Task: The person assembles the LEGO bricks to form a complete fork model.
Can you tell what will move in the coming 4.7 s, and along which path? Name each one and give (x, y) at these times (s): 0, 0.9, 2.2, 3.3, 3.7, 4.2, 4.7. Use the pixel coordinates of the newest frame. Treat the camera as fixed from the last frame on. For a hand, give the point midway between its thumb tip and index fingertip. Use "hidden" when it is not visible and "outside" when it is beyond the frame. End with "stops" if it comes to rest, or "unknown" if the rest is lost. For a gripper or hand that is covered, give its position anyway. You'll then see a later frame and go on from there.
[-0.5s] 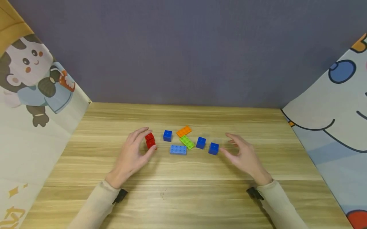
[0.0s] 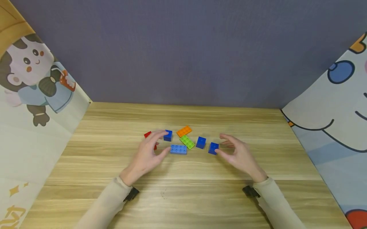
dark blue square brick: (201, 142) (201, 142) (203, 149) (201, 157) stops
dark blue square brick: (214, 148) (214, 148) (215, 152) (216, 150) (211, 151) (207, 151) (205, 152)
left hand: (171, 142) (195, 143) (204, 148) (202, 158) stops
right hand: (220, 144) (218, 146) (216, 154) (218, 150) (214, 152) (210, 153) (207, 154)

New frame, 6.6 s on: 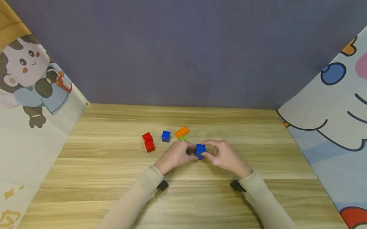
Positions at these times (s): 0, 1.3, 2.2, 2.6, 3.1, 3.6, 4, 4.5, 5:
dark blue square brick: (199, 155) (199, 156) (200, 155) (204, 149) (208, 146) (211, 143) stops
dark blue square brick: (201, 149) (201, 149) (202, 148) (207, 143) (211, 140) stops
left hand: (200, 156) (204, 149) (202, 148) (195, 149) (185, 150) (180, 150) (179, 148) (180, 139) (182, 136)
right hand: (202, 151) (202, 151) (205, 149) (210, 144) (215, 141) (215, 141) (215, 139) (205, 138) (194, 146)

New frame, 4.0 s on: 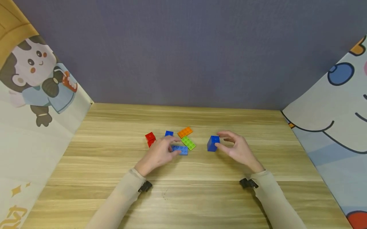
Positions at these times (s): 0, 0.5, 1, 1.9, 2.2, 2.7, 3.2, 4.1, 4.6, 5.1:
orange flat brick: (185, 132) (185, 132) (185, 132) (186, 132) (187, 132) (186, 132) (187, 132) (182, 146) (177, 161) (177, 161)
lime green flat brick: (189, 143) (189, 143) (189, 143) (190, 143) (190, 143) (192, 143) (197, 146) (198, 149) (197, 161) (195, 161)
left hand: (182, 148) (184, 139) (185, 136) (185, 133) (186, 133) (186, 133) (187, 133) (180, 148) (176, 162) (176, 162)
right hand: (218, 140) (208, 138) (198, 146) (193, 147) (193, 147) (194, 148) (200, 151) (203, 154) (202, 163) (201, 164)

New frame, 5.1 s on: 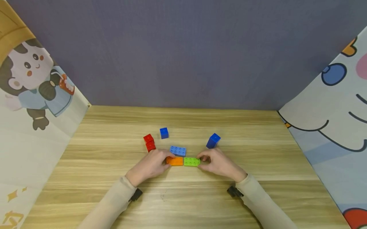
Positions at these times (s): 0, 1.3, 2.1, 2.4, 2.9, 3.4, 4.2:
left hand: (174, 163) (176, 162) (182, 162) (184, 162) stops
right hand: (199, 165) (198, 163) (198, 163) (198, 163) (197, 163) (197, 163) (186, 145)

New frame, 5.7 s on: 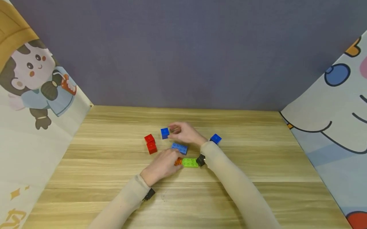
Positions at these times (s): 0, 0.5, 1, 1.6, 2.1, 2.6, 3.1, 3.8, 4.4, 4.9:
dark blue square brick: (165, 133) (165, 134) (167, 134) (174, 137) (185, 143) (191, 148) (197, 155) (196, 160) stops
right hand: (168, 132) (167, 133) (169, 133) (176, 137) (188, 143) (194, 148) (200, 156) (200, 162) stops

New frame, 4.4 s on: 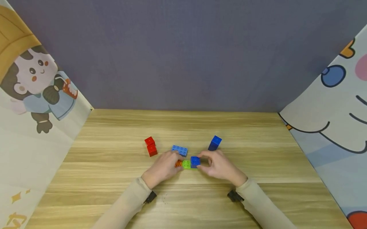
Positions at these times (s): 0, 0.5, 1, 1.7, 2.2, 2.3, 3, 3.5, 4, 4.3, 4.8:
right hand: (198, 165) (199, 165) (199, 164) (195, 161) (193, 153) (192, 152) (181, 143) (169, 138) (160, 137) (154, 139) (151, 141)

